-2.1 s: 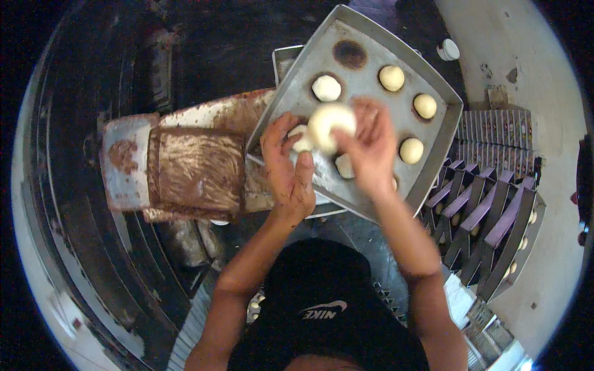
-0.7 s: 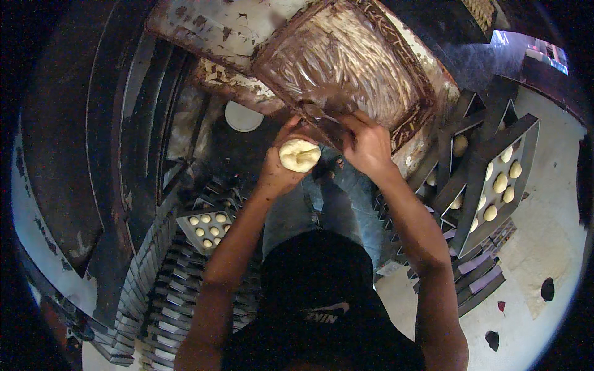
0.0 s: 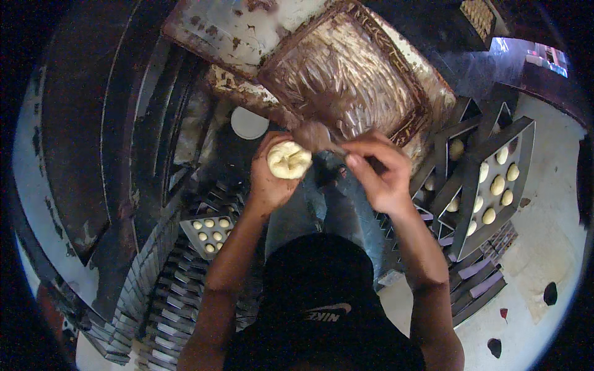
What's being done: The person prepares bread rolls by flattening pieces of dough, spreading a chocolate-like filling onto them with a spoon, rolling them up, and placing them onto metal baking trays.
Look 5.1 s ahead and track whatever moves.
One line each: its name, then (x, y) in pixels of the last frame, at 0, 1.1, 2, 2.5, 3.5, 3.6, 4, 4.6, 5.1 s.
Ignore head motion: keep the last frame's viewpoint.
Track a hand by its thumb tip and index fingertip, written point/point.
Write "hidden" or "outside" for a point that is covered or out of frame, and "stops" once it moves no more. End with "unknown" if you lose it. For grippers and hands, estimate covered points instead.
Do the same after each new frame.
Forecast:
pale dough ball: (289, 160) (449, 288) (396, 357) (418, 358) (479, 291) (486, 268) (505, 220) (518, 145) (518, 145)
pale dough ball: (512, 172) (512, 172) (512, 172) (512, 172) (512, 172) (512, 172) (512, 172) (509, 182) (459, 262)
left hand: (312, 165)/(300, 138) (448, 286)/(464, 272) (407, 349)/(411, 344) (417, 362)/(441, 351) (494, 287)/(497, 254) (497, 257)/(501, 227) (478, 216)/(486, 201) (499, 212)/(502, 199) (458, 277)/(466, 252)
right hand: (349, 156)/(343, 145) (452, 287)/(460, 284) (394, 355)/(407, 354) (431, 350)/(435, 338) (486, 286)/(485, 281) (493, 262)/(490, 256) (511, 136)/(518, 131) (511, 187)/(513, 184) (467, 270)/(461, 269)

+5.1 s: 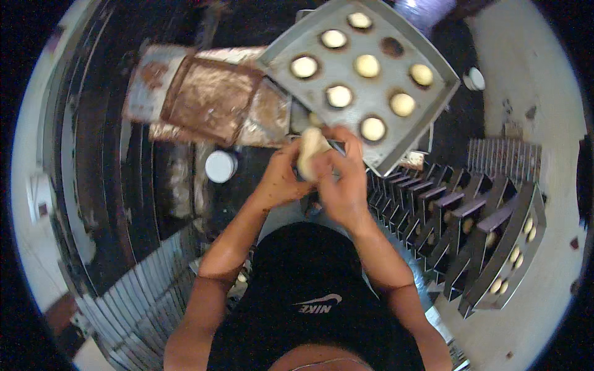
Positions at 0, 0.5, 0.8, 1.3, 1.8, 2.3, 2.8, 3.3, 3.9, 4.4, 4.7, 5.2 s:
pale dough ball: (312, 153) (217, 174) (198, 162) (198, 154) (159, 138) (195, 158) (280, 225) (211, 276) (227, 322) (384, 314) (420, 265) (410, 74)
metal spoon: hidden hidden hidden (209, 129) (184, 131) (257, 130) stops
left hand: (330, 174)/(319, 137) (232, 175)/(217, 160) (210, 163)/(201, 151) (207, 158)/(202, 145) (169, 138)/(161, 124) (208, 162)/(196, 142) (303, 223)/(307, 194) (229, 281)/(230, 266) (233, 343)/(239, 320) (385, 324)/(428, 274) (427, 271)/(443, 224) (346, 106)/(345, 87)
right hand: (328, 154)/(326, 160) (267, 131)/(274, 120) (238, 124)/(233, 118) (216, 133)/(214, 129) (194, 129)/(191, 128) (210, 152)/(212, 145) (282, 229)/(295, 215) (215, 285)/(218, 282) (244, 329)/(243, 302) (410, 313)/(401, 304) (441, 259)/(433, 248) (401, 66)/(402, 65)

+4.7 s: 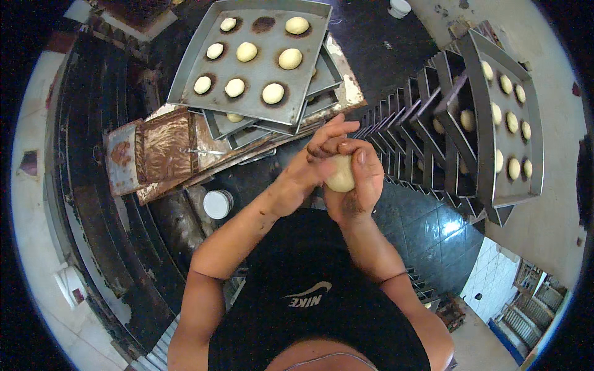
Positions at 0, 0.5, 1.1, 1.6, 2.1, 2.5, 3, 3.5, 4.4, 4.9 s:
pale dough ball: (340, 173) (278, 31) (264, 23) stops
pale dough ball: (297, 25) (297, 25) (295, 27) (255, 111) (195, 186) (174, 206) (175, 195) (135, 193) (148, 189) (189, 182)
metal spoon: (203, 151) (203, 151) (203, 151) (203, 151) (219, 164) (200, 153) (182, 170) (135, 184) (205, 141) (205, 141)
left hand: (333, 170)/(347, 121) (237, 92)/(232, 80) (240, 98)/(238, 86) (247, 90)/(251, 96) (209, 181)/(191, 172) (179, 204)/(169, 195) (180, 194)/(173, 187) (140, 188)/(133, 181) (160, 186)/(146, 177) (215, 178)/(200, 151)
right hand: (362, 154)/(342, 147) (269, 34)/(272, 33) (287, 21)/(296, 15) (259, 85)/(262, 100) (220, 166)/(222, 155) (202, 158)/(196, 153) (186, 167)/(182, 166) (138, 178)/(132, 177) (172, 171)/(172, 165) (194, 188)/(192, 174)

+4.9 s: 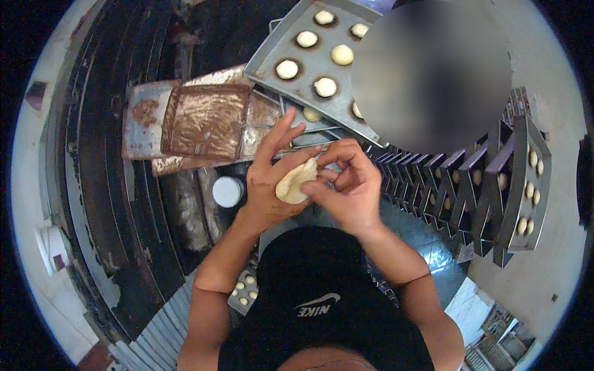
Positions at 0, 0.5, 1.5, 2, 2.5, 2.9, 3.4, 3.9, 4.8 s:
pale dough ball: (296, 182) (262, 262) (427, 281) (437, 195) (411, 90) (392, 49) stops
pale dough ball: (357, 109) (357, 109) (357, 109) (357, 109) (357, 109) (357, 109) (387, 68) (329, 139) (195, 178)
metal spoon: (255, 128) (255, 128) (255, 128) (255, 128) (255, 128) (255, 128) (255, 128) (255, 128) (224, 131)
left hand: (321, 183)/(317, 148) (289, 267)/(288, 232) (406, 283)/(419, 277) (440, 187)/(437, 140) (332, 100)/(334, 80) (330, 100)/(332, 87) (346, 85)/(345, 75) (330, 157)/(321, 135) (214, 182)/(203, 170)
right hand: (305, 191)/(314, 176) (263, 270)/(265, 267) (439, 277)/(444, 261) (457, 188)/(445, 171) (393, 50)/(394, 46) (394, 44)/(395, 43) (382, 86)/(393, 83) (333, 129)/(330, 142) (234, 132)/(228, 128)

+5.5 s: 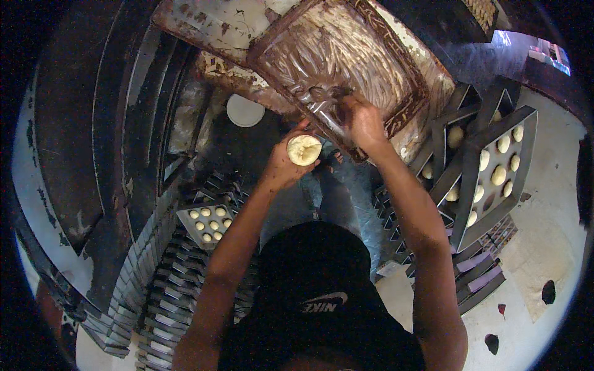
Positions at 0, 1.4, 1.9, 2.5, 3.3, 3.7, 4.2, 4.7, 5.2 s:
pale dough ball: (303, 149) (418, 252) (422, 312) (367, 337) (421, 336) (432, 316) (468, 260) (490, 206) (490, 206)
pale dough ball: (498, 175) (498, 175) (498, 175) (498, 175) (498, 175) (498, 175) (498, 175) (499, 176) (451, 252)
metal spoon: (334, 100) (397, 151) (397, 151) (397, 151) (397, 151) (397, 151) hidden hidden hidden
left hand: (319, 162)/(307, 124) (419, 244)/(437, 237) (429, 308)/(451, 303) (380, 360)/(387, 347) (413, 346)/(424, 347) (441, 334)/(458, 302) (479, 211)/(488, 197) (485, 207)/(489, 200) (457, 240)/(455, 220)
right hand: (347, 114)/(343, 107) (416, 273)/(427, 270) (423, 319)/(433, 322) (375, 358)/(392, 336) (431, 345)/(434, 342) (444, 322)/(447, 317) (491, 207)/(492, 203) (494, 178)/(499, 176) (467, 230)/(454, 239)

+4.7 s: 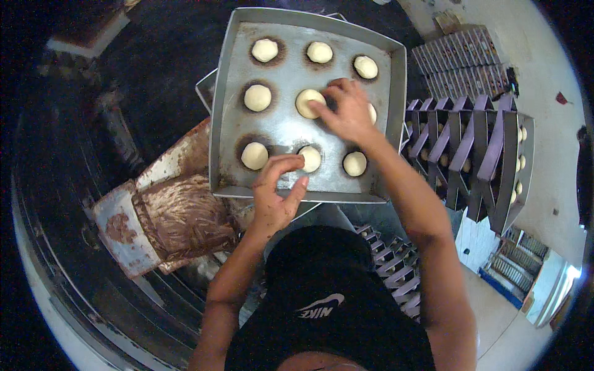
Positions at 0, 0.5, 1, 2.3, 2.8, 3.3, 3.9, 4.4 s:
pale dough ball: (310, 103) (307, 263) (250, 279) (195, 281) (190, 293) (277, 300) (358, 352) outside
metal spoon: hidden hidden hidden (179, 281) (246, 201) hidden hidden hidden
left hand: (304, 176)/(300, 164) (298, 246)/(283, 232) (268, 271)/(245, 258) (208, 270)/(193, 267) (209, 284)/(189, 278) (291, 278)/(274, 273) (363, 317)/(367, 318) outside/(352, 360)
right hand: (314, 107)/(329, 86) (304, 224)/(308, 239) (249, 204)/(242, 195) (188, 274)/(184, 273) (249, 202)/(246, 198) (292, 298)/(285, 296) (352, 334)/(359, 335) (342, 367)/(330, 350)

